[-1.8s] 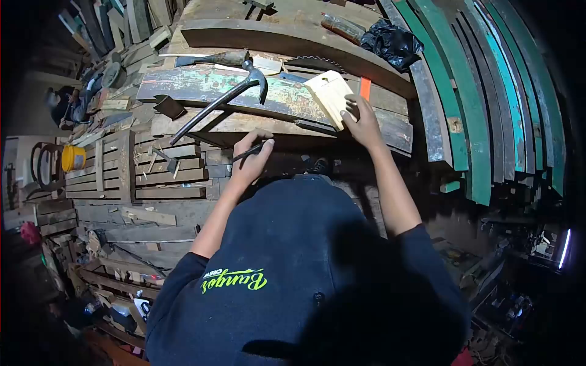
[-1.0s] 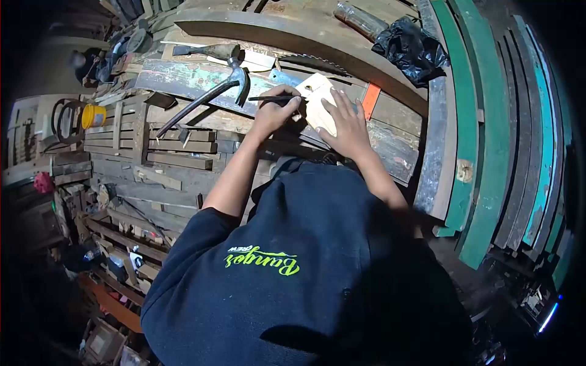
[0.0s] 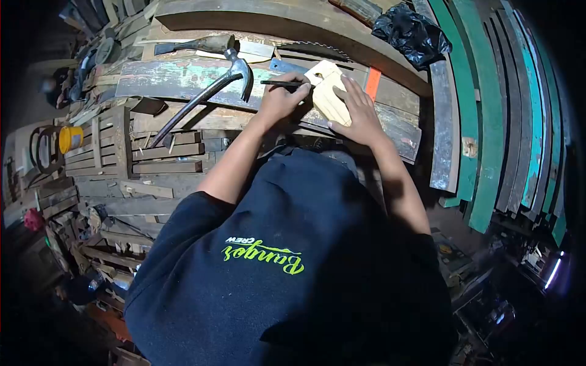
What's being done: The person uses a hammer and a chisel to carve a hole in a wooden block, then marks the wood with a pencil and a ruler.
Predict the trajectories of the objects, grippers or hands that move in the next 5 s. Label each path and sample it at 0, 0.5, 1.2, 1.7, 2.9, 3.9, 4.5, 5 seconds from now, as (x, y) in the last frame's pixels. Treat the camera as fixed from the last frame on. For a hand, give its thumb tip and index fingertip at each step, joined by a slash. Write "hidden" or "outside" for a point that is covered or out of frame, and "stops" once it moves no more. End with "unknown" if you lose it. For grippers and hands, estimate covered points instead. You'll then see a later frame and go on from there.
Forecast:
black pencil: (287, 83) (288, 80) (286, 82) (286, 84) (284, 85) (280, 92) (286, 107) (282, 103)
left hand: (308, 87)/(306, 85) (309, 84)/(307, 82) (308, 87)/(306, 86) (307, 88)/(305, 87) (306, 89)/(304, 86) (302, 93)/(301, 90) (305, 108)/(302, 106) (302, 104)/(300, 103)

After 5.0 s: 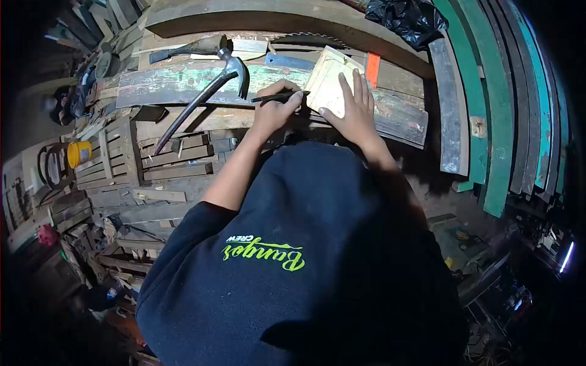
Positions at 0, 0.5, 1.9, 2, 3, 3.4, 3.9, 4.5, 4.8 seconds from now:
black pencil: (279, 96) (283, 98) (287, 99) (284, 97) (271, 99) (270, 104) (285, 114) (290, 113) (278, 108)
left hand: (300, 96)/(298, 95) (302, 98)/(300, 97) (305, 98)/(303, 97) (303, 97)/(301, 95) (290, 93)/(287, 90) (289, 98)/(286, 97) (304, 110)/(300, 107) (308, 110)/(304, 107) (299, 103)/(294, 100)

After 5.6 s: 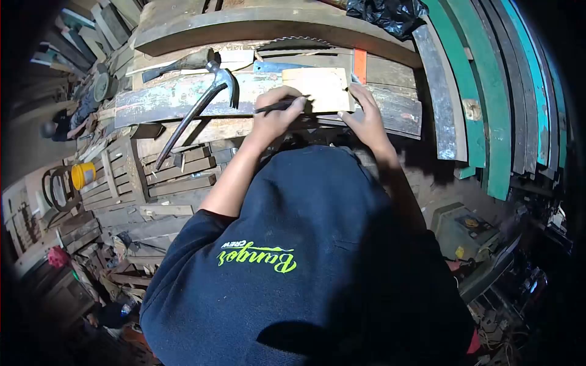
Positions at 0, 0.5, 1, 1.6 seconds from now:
black pencil: (281, 104) (322, 93) (318, 88) (320, 87)
left hand: (302, 100)/(300, 98) (338, 100)/(336, 96) stops

